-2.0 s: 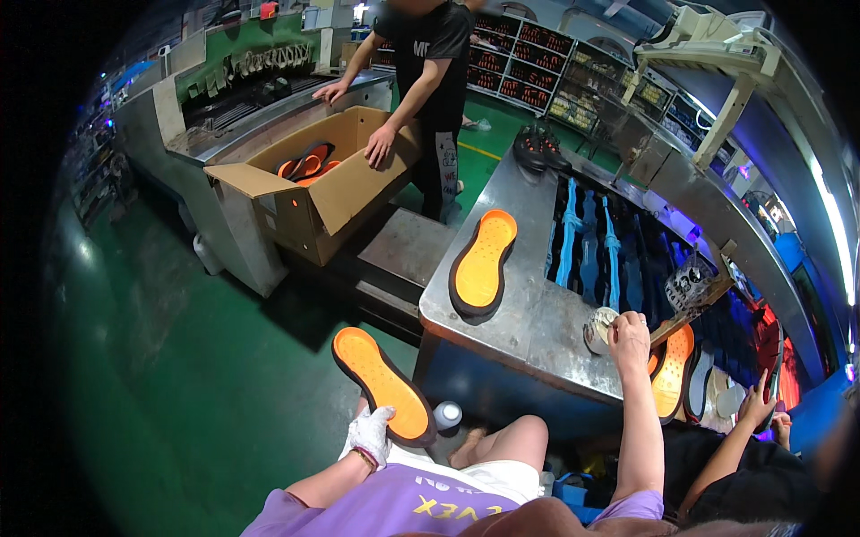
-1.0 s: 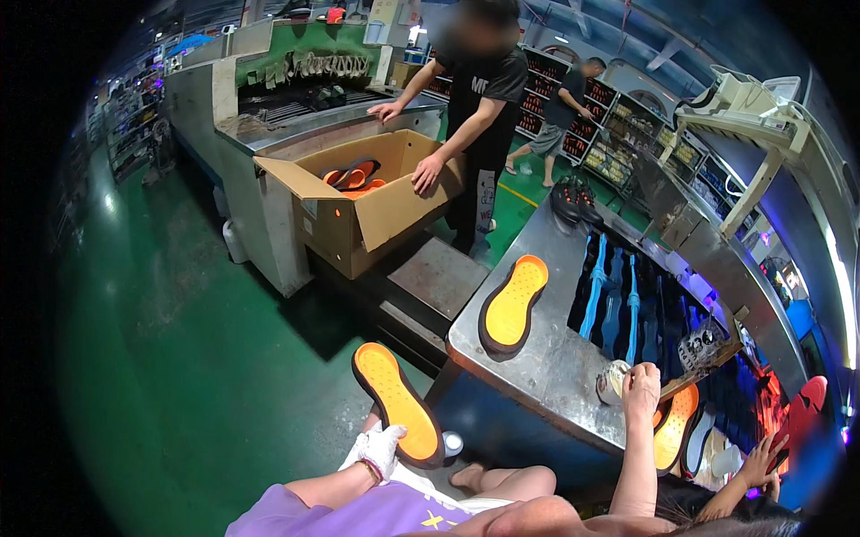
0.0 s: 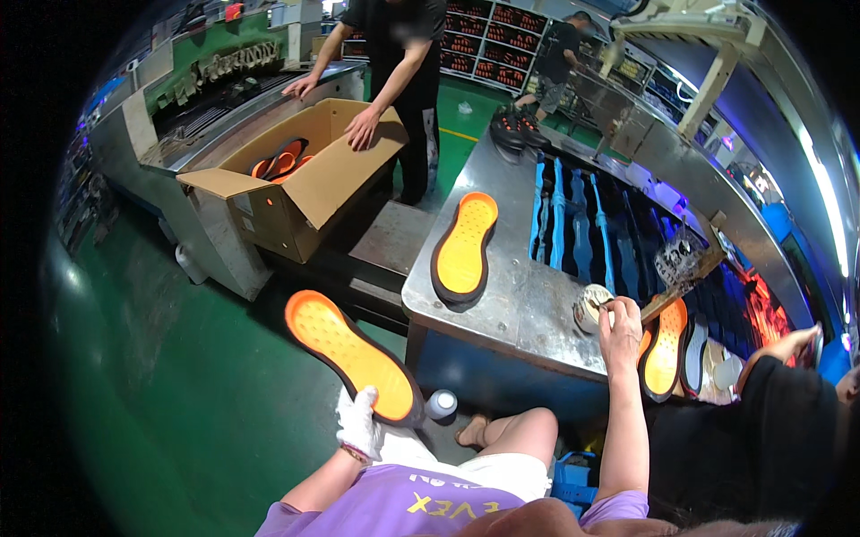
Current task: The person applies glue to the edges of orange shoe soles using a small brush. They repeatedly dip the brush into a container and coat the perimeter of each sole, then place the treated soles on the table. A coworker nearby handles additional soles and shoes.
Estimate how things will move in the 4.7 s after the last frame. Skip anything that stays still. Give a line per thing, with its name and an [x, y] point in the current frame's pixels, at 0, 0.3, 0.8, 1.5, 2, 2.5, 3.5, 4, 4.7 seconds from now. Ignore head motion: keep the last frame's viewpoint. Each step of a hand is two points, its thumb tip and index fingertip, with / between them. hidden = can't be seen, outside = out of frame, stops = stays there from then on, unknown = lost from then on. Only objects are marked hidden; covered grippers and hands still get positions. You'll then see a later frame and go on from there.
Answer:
small glue brush: [605, 303] [570, 347] [496, 381] [487, 380] [502, 376] [485, 389] [507, 384] [490, 399] [507, 391]
orange sole with black edge: [353, 357] [342, 280] [372, 284] [368, 286] [372, 287] stops
left hand: [372, 391]/[364, 372] [390, 341]/[372, 330] [433, 358]/[411, 342] [441, 368]/[448, 361] [434, 369]/[418, 354] [440, 370]/[422, 353] [440, 385]/[420, 357] [436, 377]/[416, 350] [434, 384]/[430, 353]
right hand: [605, 311]/[609, 308] [574, 356]/[581, 354] [499, 393]/[507, 388] [490, 390]/[498, 385] [504, 387]/[512, 383] [491, 400]/[498, 396] [510, 397]/[517, 395] [496, 412]/[503, 408] [510, 405]/[518, 402]

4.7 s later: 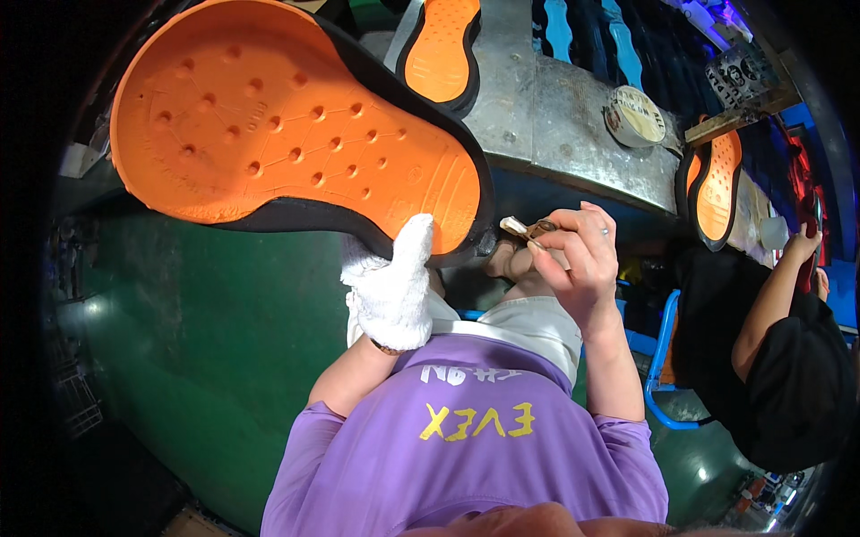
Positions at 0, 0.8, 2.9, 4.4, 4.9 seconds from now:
small glue brush: [527, 230] [508, 261] [529, 236] [508, 249] [507, 258]
left hand: [420, 236]/[405, 195] [415, 250]/[408, 202] [415, 267]/[414, 212] [419, 260]/[410, 207] [417, 253]/[404, 206]
right hand: [534, 248]/[544, 246] [515, 283]/[523, 276] [536, 258]/[542, 253] [519, 272]/[522, 267] [514, 284]/[523, 276]

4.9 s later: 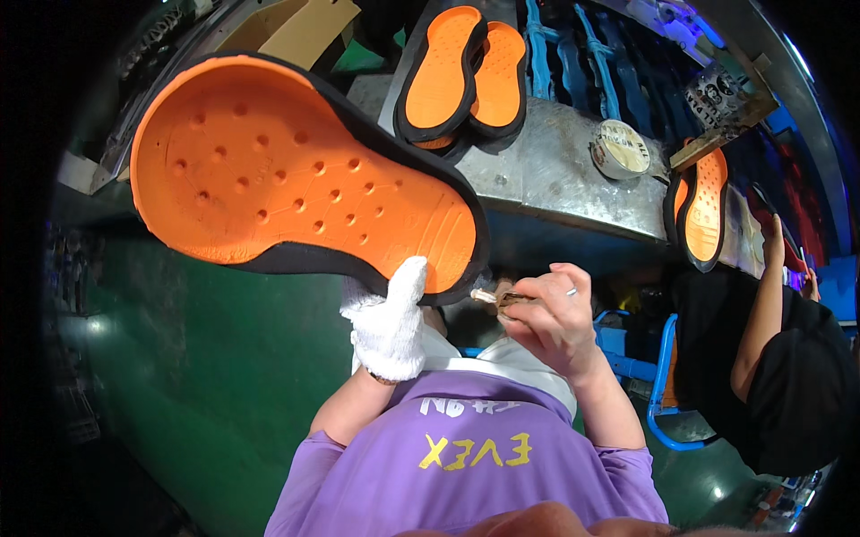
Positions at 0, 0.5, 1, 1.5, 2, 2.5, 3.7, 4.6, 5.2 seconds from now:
small glue brush: [499, 298] [499, 294] [567, 300] [627, 243] [620, 149] [623, 148] [637, 150] [479, 243] [499, 230]
orange sole with black edge: [312, 181] [316, 177] [517, 188] [553, 177] stops
orange sole with black edge: [441, 72] [441, 72] [441, 72] [441, 72] [441, 72] [438, 72] [334, 66] [294, 139] [301, 138]
left hand: [415, 296]/[402, 252] [416, 281]/[403, 244] [500, 235]/[479, 188] [530, 179]/[518, 158] [440, 146]/[442, 110] [429, 146]/[425, 128] [381, 129]/[369, 102] [401, 233]/[414, 207] [405, 231]/[380, 204]
right hand: [506, 322]/[513, 314] [509, 318]/[518, 313] [570, 311]/[580, 312] [636, 255]/[643, 259] [620, 153]/[628, 156] [626, 151]/[632, 153] [639, 157]/[646, 157] [483, 261]/[494, 253] [503, 249]/[514, 245]

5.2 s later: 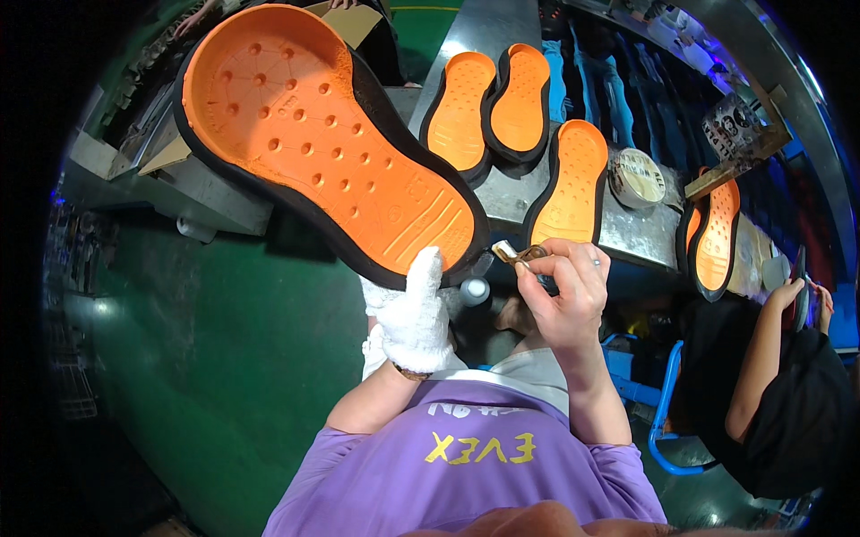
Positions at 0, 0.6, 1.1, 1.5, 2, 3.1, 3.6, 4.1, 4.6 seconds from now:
small glue brush: [519, 254] [498, 287] [522, 263] [516, 272] [517, 279] [645, 178] [642, 183] [614, 221] [530, 270]
orange sole with black edge: [331, 150] [337, 151] [340, 152] [349, 152] [347, 156] [348, 146] [362, 146] [367, 124] [370, 131]
left hand: [429, 250]/[406, 221] [434, 249]/[410, 221] [447, 262]/[423, 224] [450, 264]/[426, 224] [451, 268]/[428, 228] [412, 242]/[378, 209] [416, 238]/[384, 210] [448, 225]/[418, 194] [462, 247]/[447, 221]
right hand: [521, 272]/[532, 269] [508, 304]/[518, 301] [526, 284]/[536, 280] [522, 295]/[529, 291] [527, 299]/[533, 299] [647, 178]/[656, 180] [641, 182]/[649, 184] [625, 229]/[637, 231] [534, 287]/[547, 285]

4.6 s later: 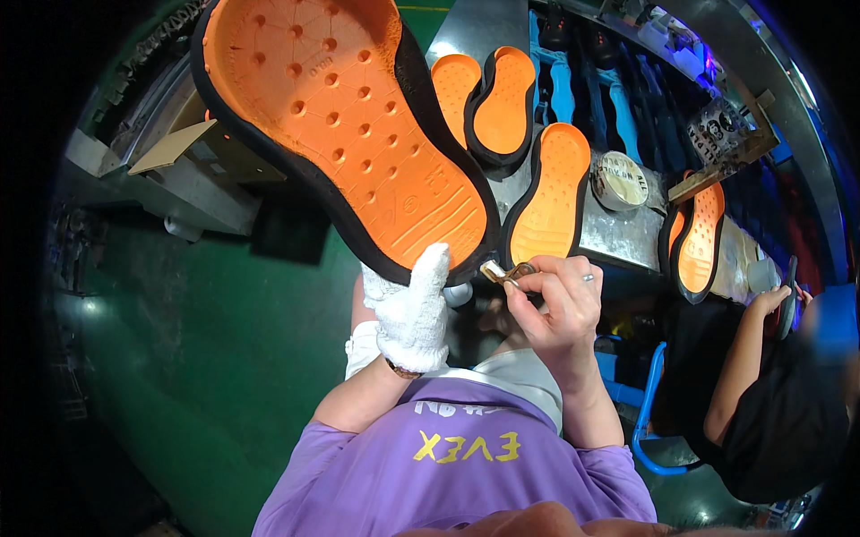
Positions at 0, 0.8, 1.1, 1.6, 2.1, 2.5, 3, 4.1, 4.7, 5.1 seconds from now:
small glue brush: [508, 273] [500, 283] [495, 300] [519, 273] [503, 284] [499, 304] [516, 279] [515, 285] [490, 312] [491, 309]
orange sole with black edge: [352, 134] [349, 147] [341, 147] [346, 153] [351, 151] [341, 150] [343, 159] [334, 159] [335, 158] [327, 159]
left hand: [440, 249]/[427, 223] [434, 254]/[428, 222] [426, 246]/[424, 216] [433, 254]/[444, 227] [434, 261]/[441, 230] [428, 258]/[434, 227] [435, 267]/[437, 242] [432, 274]/[422, 239] [430, 269]/[424, 243] [430, 277]/[403, 240]
right hand: [512, 290]/[525, 288] [507, 303]/[516, 302] [506, 317]/[512, 318] [524, 294]/[535, 292] [512, 306]/[518, 307] [501, 323]/[511, 318] [517, 299]/[525, 300] [517, 311]/[517, 310] [494, 334]/[500, 329] [495, 331]/[502, 324]

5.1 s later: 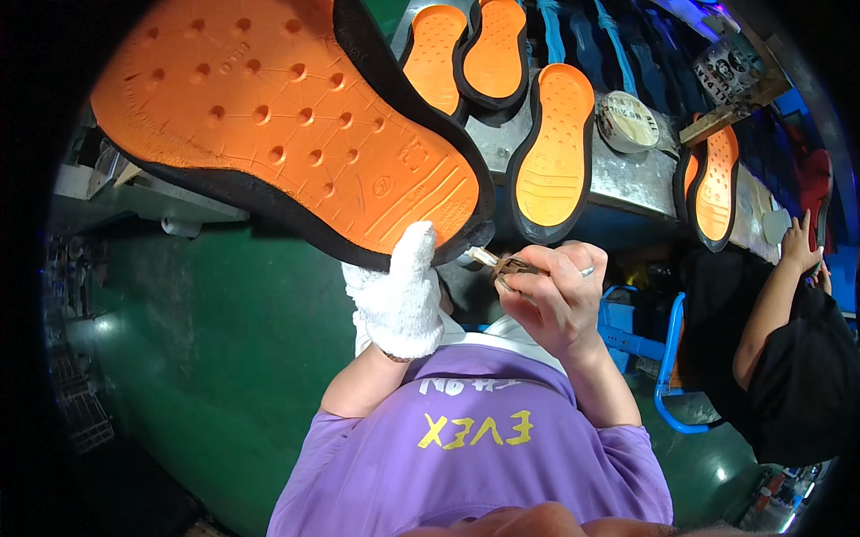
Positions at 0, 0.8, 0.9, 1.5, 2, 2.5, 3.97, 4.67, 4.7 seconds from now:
small glue brush: [500, 263] [506, 277] [543, 269] [614, 262] [658, 141] [622, 124] [648, 124] [495, 218] [495, 218]
orange sole with black edge: [298, 121] [322, 108] [382, 91] [564, 129] [556, 127] stops
orange sole with black edge: [493, 51] [493, 51] [493, 51] [493, 51] [493, 51] [496, 45] [355, 21] [292, 103] [293, 105]
left hand: [428, 233]/[395, 196] [433, 226]/[396, 186] [445, 212]/[411, 168] [538, 142]/[512, 108] [477, 124]/[485, 95] [457, 107]/[471, 86] [416, 82]/[395, 50] [428, 197]/[411, 177] [429, 199]/[413, 181]
right hand: [506, 286]/[513, 279] [515, 295]/[528, 289] [545, 286]/[562, 286] [617, 274]/[627, 278] [669, 149]/[676, 152] [627, 123]/[634, 127] [654, 129]/[662, 132] [507, 231]/[519, 232] [505, 233]/[517, 233]

